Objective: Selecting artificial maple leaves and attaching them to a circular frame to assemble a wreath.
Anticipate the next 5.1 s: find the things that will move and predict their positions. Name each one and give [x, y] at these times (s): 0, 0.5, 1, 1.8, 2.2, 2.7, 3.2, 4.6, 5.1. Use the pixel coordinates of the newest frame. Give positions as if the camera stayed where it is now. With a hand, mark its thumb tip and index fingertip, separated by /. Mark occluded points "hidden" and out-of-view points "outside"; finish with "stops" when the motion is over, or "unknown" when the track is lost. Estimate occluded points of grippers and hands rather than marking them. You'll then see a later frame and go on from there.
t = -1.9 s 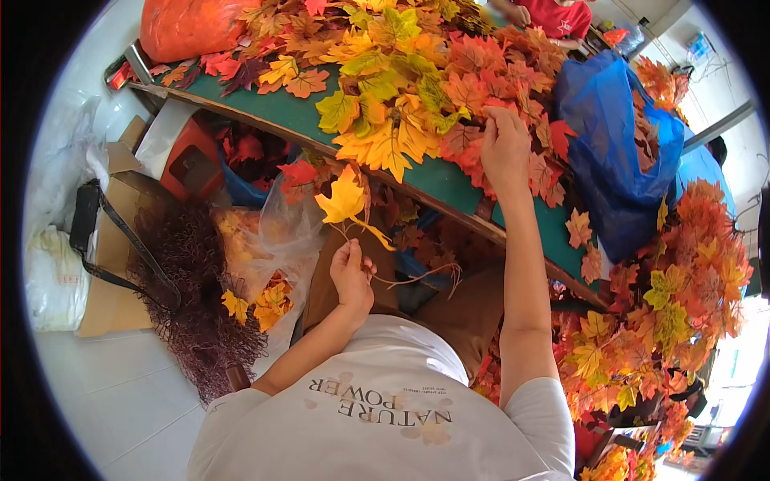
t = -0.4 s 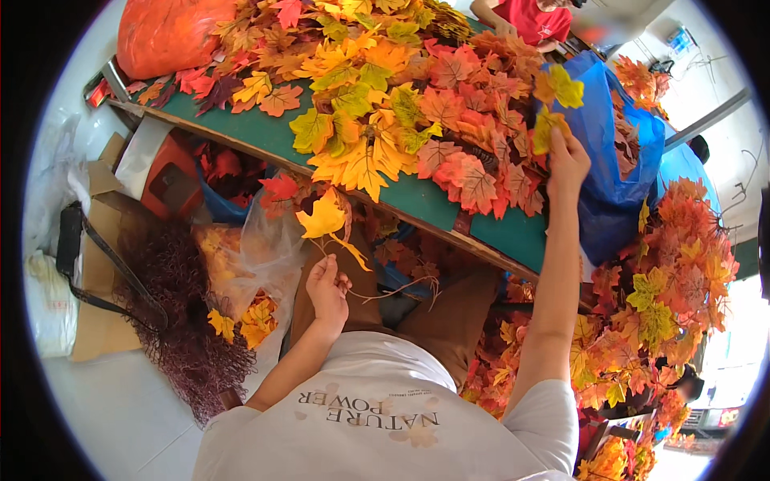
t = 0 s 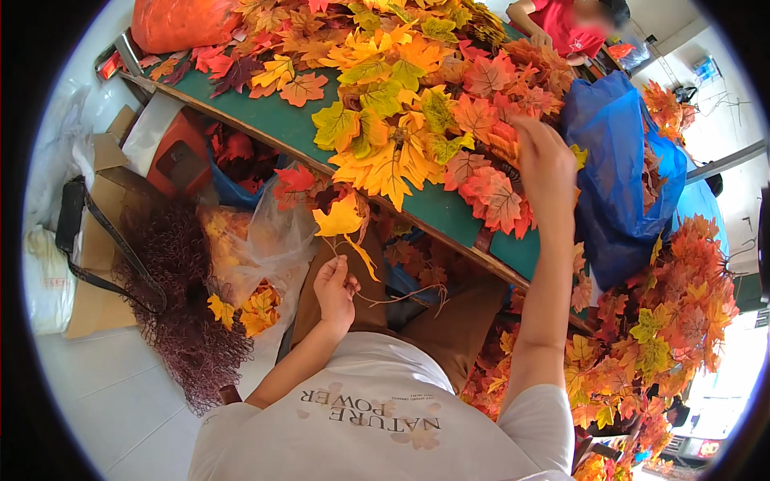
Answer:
brown branching stem with maple leaves: [340, 240] [342, 239] [343, 240] [394, 265] [402, 269] [405, 262] [407, 266] [354, 253] [326, 309]
orange leaf sprig: hidden [448, 71] [470, 51] [555, 203] [589, 196] [468, 273] [452, 280] [373, 248] hidden
left hand: [341, 257]/[347, 260] [338, 253]/[343, 258] [340, 254]/[346, 257] [400, 285]/[402, 287] [406, 294]/[409, 278] [417, 299]/[417, 273] [415, 302]/[415, 277] [357, 272]/[360, 266] [411, 369]/[405, 368]
right hand: [527, 129]/[531, 123] [451, 89]/[465, 82] [493, 52]/[494, 47] [562, 223]/[572, 209] [597, 216]/[600, 213] [443, 285]/[443, 282] [431, 289]/[427, 288] [417, 310]/[407, 304] [409, 356]/[401, 343]

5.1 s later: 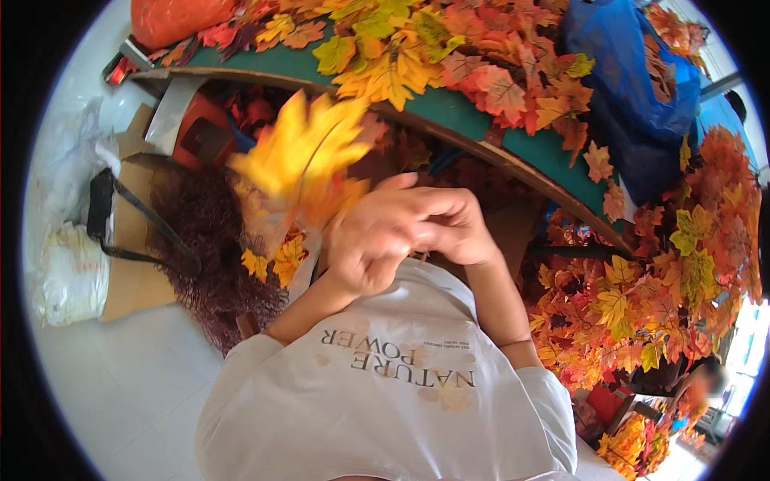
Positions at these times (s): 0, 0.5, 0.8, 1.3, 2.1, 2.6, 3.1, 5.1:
brown branching stem with maple leaves: [315, 180] [333, 174] [339, 165] [346, 164] [350, 163] [349, 161] [346, 154] [369, 154]
dark purple leaf sprig: hidden hidden hidden hidden hidden hidden [566, 24] [531, 87]
left hand: [410, 243]/[402, 241] [361, 174]/[362, 167] [381, 174]/[384, 158] [379, 171]/[383, 157] [386, 174]/[392, 164] [386, 175]/[391, 164] [385, 174]/[389, 163] [403, 180]/[408, 169]
right hand: [411, 233]/[402, 222] [540, 97]/[532, 76] [509, 78]/[495, 56] [555, 76]/[555, 64] [571, 93]/[572, 89] [528, 72]/[550, 73] [568, 32]/[582, 30] [571, 101]/[573, 94]

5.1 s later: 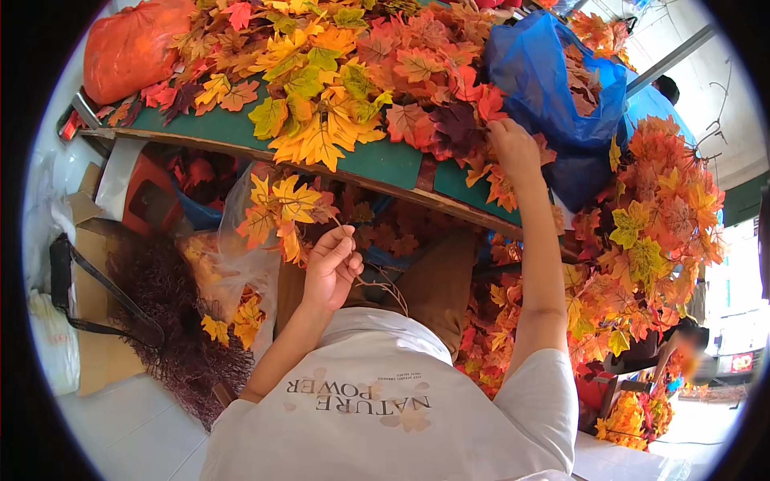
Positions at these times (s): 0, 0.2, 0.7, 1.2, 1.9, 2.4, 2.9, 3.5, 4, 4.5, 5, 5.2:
brown branching stem with maple leaves: [310, 219] [312, 221] [312, 229] [300, 235] [304, 233] [317, 231] [317, 230] [315, 230] [323, 226] [325, 227] [322, 227] [318, 228]
red and purple leaf sprig: [487, 106] [481, 105] [478, 136] [369, 223] [376, 230] [378, 239] [380, 239] [381, 239] [384, 237] [388, 234] stops
left hand: [345, 239]/[349, 228] [348, 240]/[353, 227] [365, 254]/[358, 222] [370, 257]/[364, 241] [372, 257]/[366, 241] [381, 263]/[373, 238] [380, 264]/[372, 239] [380, 264]/[372, 241] [384, 263]/[378, 236] [375, 264]/[372, 249] stops
right hand: [496, 133]/[497, 126] [499, 128]/[496, 121] [493, 155]/[493, 151] [388, 241]/[375, 243] [386, 251]/[376, 251] [391, 248]/[381, 249] [392, 250]/[383, 250] [392, 251]/[381, 249] [394, 252]/[385, 252] [385, 259]/[382, 259] stops

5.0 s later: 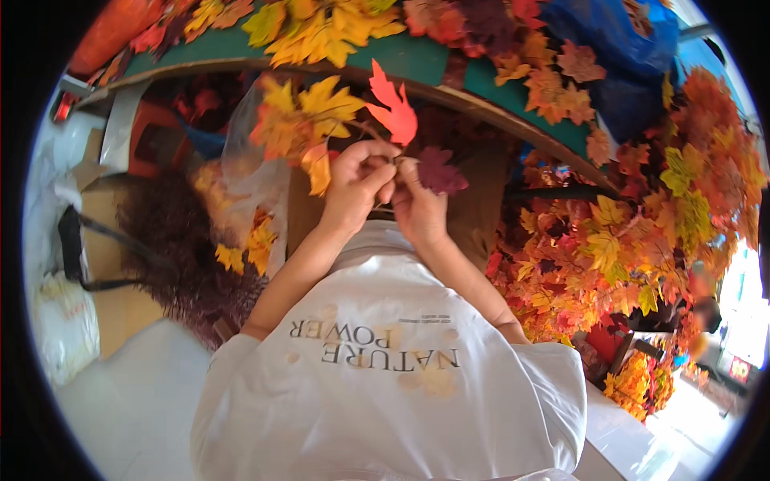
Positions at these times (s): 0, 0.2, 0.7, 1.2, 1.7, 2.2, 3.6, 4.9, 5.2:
brown branching stem with maple leaves: [327, 130] [324, 131] [321, 137] [325, 129] [315, 153] [325, 135] [317, 142] [322, 136] [309, 149]
red and purple leaf sprig: [411, 138] [410, 137] [409, 141] [406, 139] [345, 117] [332, 108] [324, 114] [327, 103] [283, 135]
salmon and orange leaf sprig: [565, 75] [565, 75] [565, 75] [565, 75] [560, 76] [583, 56] [413, 140] [405, 150] [358, 150]
left hand: [392, 166]/[395, 152] [391, 165]/[393, 150] [389, 166]/[389, 154] [389, 167]/[387, 147] [362, 183]/[361, 178] [399, 171]/[393, 161] [402, 173]/[390, 151] [391, 178]/[382, 149] [364, 166]/[370, 163]
right hand: [406, 164]/[401, 162] [402, 163]/[401, 163] [397, 165]/[397, 163] [400, 161]/[397, 166] [567, 80]/[573, 85] [592, 65]/[592, 62] [408, 153]/[409, 148] [396, 171]/[400, 158] [467, 129]/[464, 119]

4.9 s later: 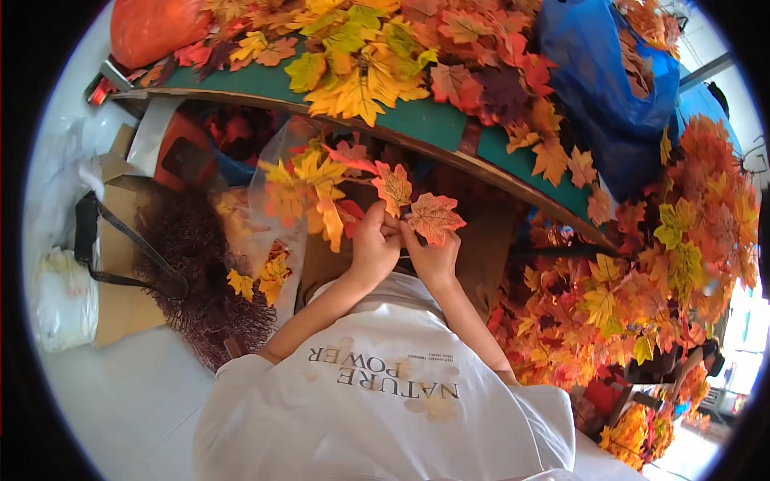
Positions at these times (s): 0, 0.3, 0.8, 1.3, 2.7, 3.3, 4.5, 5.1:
brown branching stem with maple leaves: [343, 186] [330, 196] [345, 161] [341, 167] [343, 178] [342, 176] [288, 175] [290, 168]
red and purple leaf sprig: [350, 156] [307, 181] [330, 126] [311, 131] [336, 142] [336, 144] [259, 153] [269, 155]
salmon and orange leaf sprig: [416, 207] [375, 202] [380, 144] [366, 146] [400, 160] [402, 164] [294, 158] [290, 146]
salmon leaf sprig: [598, 207] [598, 207] [594, 188] [596, 185] [426, 210] [425, 209] [329, 158] [329, 148]
yellow-green leaf sprig: hidden hidden hidden hidden hidden hidden [379, 41] outside
left hand: [402, 231]/[396, 204] [378, 218]/[384, 216] [376, 197]/[385, 182] [377, 199]/[385, 187] [404, 220]/[405, 203] [406, 221]/[406, 201] [332, 183]/[340, 175] [355, 186]/[358, 172]
right hand: [407, 225]/[411, 214] [473, 190]/[471, 181] [597, 184]/[598, 173] [607, 171]/[607, 162] [423, 204]/[412, 209] [424, 206]/[412, 211] [380, 164]/[368, 160] [451, 8]/[449, 7]

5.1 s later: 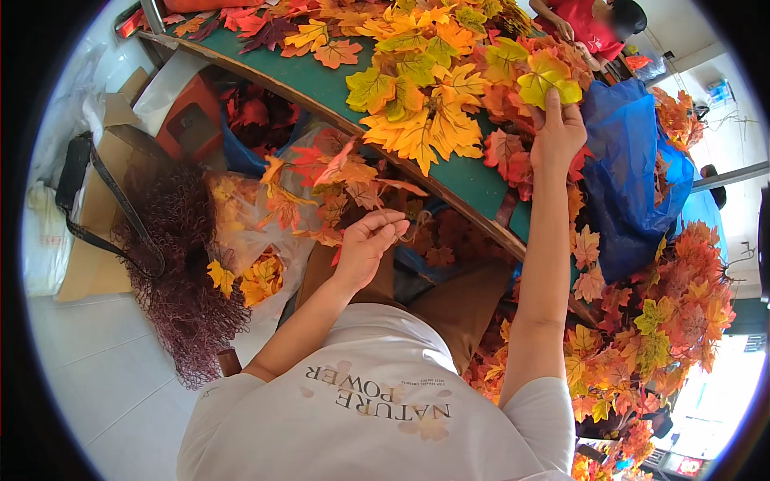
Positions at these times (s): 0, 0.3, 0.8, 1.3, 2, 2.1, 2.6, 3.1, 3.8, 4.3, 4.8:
brown branching stem with maple leaves: [331, 186] [310, 206] [324, 191] [326, 199] [357, 233] [360, 223] [343, 218] [336, 220] [395, 216] [387, 218] [383, 217]
red and purple leaf sprig: [313, 165] [279, 205] [304, 174] [307, 183] [318, 231] [329, 211] [300, 209] [293, 231] hidden hidden hidden
salmon leaf sprig: [391, 189] [367, 198] [386, 186] [389, 204] [412, 234] [414, 229] [393, 213] [362, 213] hidden hidden hidden
yellow-green leaf sprig: [535, 72] [479, 114] [490, 135] stops
yellow-green leaf sprig: hidden hidden [462, 95] [585, 89] [477, 227] [485, 224] [443, 247] [450, 239] [463, 237] stops
left hand: [393, 227]/[399, 213] [397, 238]/[403, 232] [391, 221]/[403, 200] [408, 237]/[416, 223] [432, 260]/[436, 249] [429, 255]/[435, 242] [426, 261]/[426, 259] [394, 230]/[386, 220] [435, 265]/[436, 257] [441, 271]/[438, 248] [438, 272]/[438, 249]
right hand: [543, 90]/[540, 87] [498, 128]/[505, 119] [493, 122]/[482, 105] [581, 121]/[576, 118] [460, 249]/[457, 242] [466, 250]/[465, 245] [421, 254]/[421, 250] [432, 248]/[435, 243] [453, 259]/[453, 256] [452, 259]/[446, 261] [452, 260]/[447, 262]

